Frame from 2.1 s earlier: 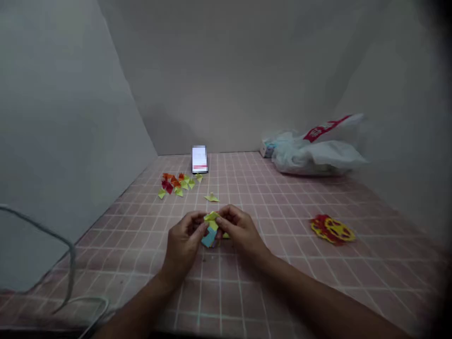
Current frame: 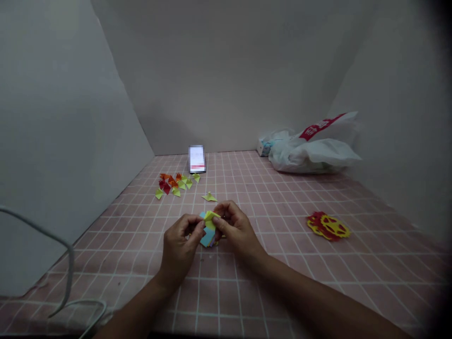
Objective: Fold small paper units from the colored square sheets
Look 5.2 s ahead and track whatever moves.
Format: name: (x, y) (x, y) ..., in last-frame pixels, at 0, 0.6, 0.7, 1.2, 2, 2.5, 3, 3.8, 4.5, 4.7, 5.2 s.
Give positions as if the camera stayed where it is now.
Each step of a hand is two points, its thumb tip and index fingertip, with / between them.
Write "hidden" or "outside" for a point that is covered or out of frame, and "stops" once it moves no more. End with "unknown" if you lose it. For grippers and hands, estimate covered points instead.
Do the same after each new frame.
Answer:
yellow folded paper piece: (210, 219) (211, 222) (212, 223) (213, 228) (210, 228) (214, 234) (209, 228) (214, 220) (208, 223) stops
left hand: (203, 223)/(204, 225) (205, 223)/(206, 225) (205, 224)/(207, 226) (209, 227)/(209, 231) (208, 224)/(208, 229) (212, 229)/(211, 236) (207, 223)/(207, 230) (203, 220)/(205, 216) (205, 224)/(204, 222) (205, 225)/(203, 223) (204, 223)/(205, 218)
right hand: (212, 218)/(216, 214) (209, 219)/(213, 221) (208, 220)/(209, 222) (211, 220)/(214, 231) (211, 218)/(213, 227) (212, 219)/(216, 229) (209, 221)/(211, 223) (216, 213)/(221, 220) (210, 222)/(213, 221) (212, 224)/(214, 221) (211, 224)/(210, 220)

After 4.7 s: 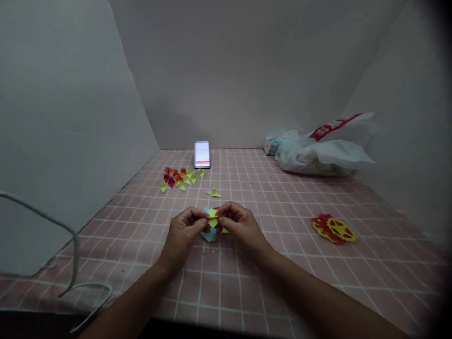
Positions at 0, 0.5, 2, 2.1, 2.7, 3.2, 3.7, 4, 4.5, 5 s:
left hand: (209, 219)/(207, 218) (208, 217)/(209, 213) (209, 218)/(208, 219) (209, 217)/(207, 219) (210, 217)/(201, 213) (211, 218)/(209, 220) (212, 221)/(211, 225) (210, 218)/(209, 221) (211, 218)/(209, 225) (210, 217)/(204, 227)
right hand: (216, 219)/(218, 216) (215, 219)/(214, 215) (212, 218)/(215, 222) (212, 218)/(216, 223) (211, 219)/(213, 222) (213, 218)/(214, 221) (218, 213)/(215, 221) (213, 218)/(213, 225) (216, 218)/(217, 227) (215, 219)/(219, 228)

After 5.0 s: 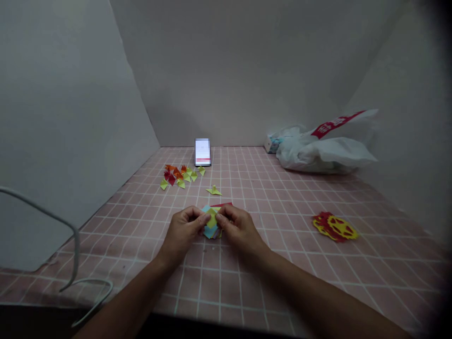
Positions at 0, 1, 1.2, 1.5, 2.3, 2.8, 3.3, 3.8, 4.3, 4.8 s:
left hand: (210, 214)/(204, 225) (209, 212)/(209, 220) (215, 219)/(211, 226) (220, 226)/(218, 232) (217, 221)/(212, 231) (211, 217)/(208, 210) (212, 217)/(207, 214) (209, 214)/(204, 212) (210, 217)/(209, 214) (213, 221)/(213, 212)
right hand: (216, 217)/(220, 226) (209, 219)/(214, 226) (214, 214)/(216, 223) (212, 217)/(216, 222) (215, 214)/(218, 223) (219, 206)/(219, 216) (219, 205)/(218, 217) (216, 214)/(216, 205) (215, 214)/(218, 215) (220, 207)/(220, 212)

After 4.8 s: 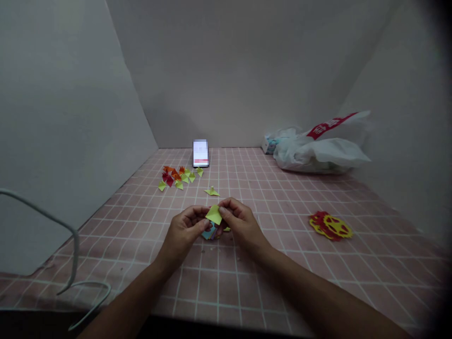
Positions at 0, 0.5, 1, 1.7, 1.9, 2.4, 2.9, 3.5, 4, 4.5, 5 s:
yellow folded paper piece: (214, 216) (211, 218) (210, 214) (210, 217) (207, 214) (210, 218) (208, 219) (211, 225) stops
left hand: (211, 221)/(211, 213) (210, 221)/(209, 216) (206, 216)/(205, 214) (211, 219)/(209, 217) (209, 219)/(207, 214) (208, 218)/(211, 216) (206, 216)/(208, 218) (212, 219)/(212, 224) stops
right hand: (217, 207)/(218, 212) (213, 212)/(214, 216) (208, 220)/(210, 215) (210, 218)/(212, 217) (213, 214)/(214, 210) (213, 213)/(213, 218) (212, 215)/(212, 216) (215, 218)/(213, 219) (214, 220)/(212, 223) (214, 220)/(207, 222) (214, 222)/(208, 226)

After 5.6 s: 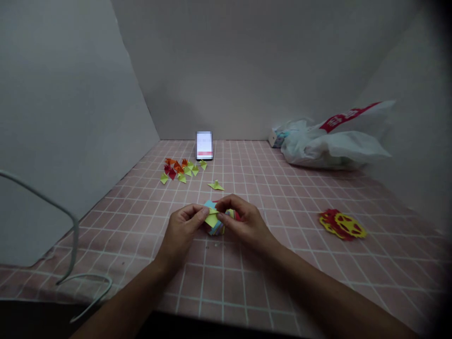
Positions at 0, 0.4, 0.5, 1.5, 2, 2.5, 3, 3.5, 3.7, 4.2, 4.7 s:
right hand: (219, 214)/(218, 213) (218, 214)/(222, 213) (219, 214)/(222, 213) (217, 214)/(219, 216) (218, 208)/(218, 216) (217, 212)/(218, 217) (216, 214)/(221, 220) stops

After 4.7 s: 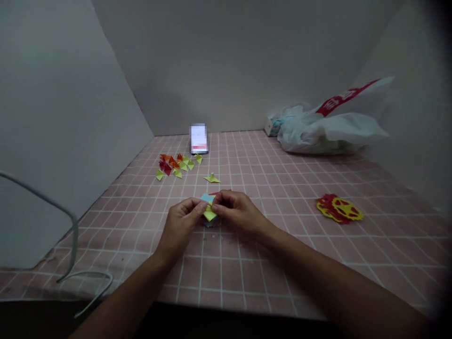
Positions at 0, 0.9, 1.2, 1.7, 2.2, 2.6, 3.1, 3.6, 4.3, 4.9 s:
right hand: (210, 207)/(214, 213) (213, 202)/(214, 209) (212, 203)/(213, 210) (216, 202)/(217, 205) (215, 203)/(212, 203) (212, 206)/(211, 207) (216, 201)/(218, 205) (211, 204)/(211, 203) (214, 203)/(218, 209) (215, 202)/(217, 212)

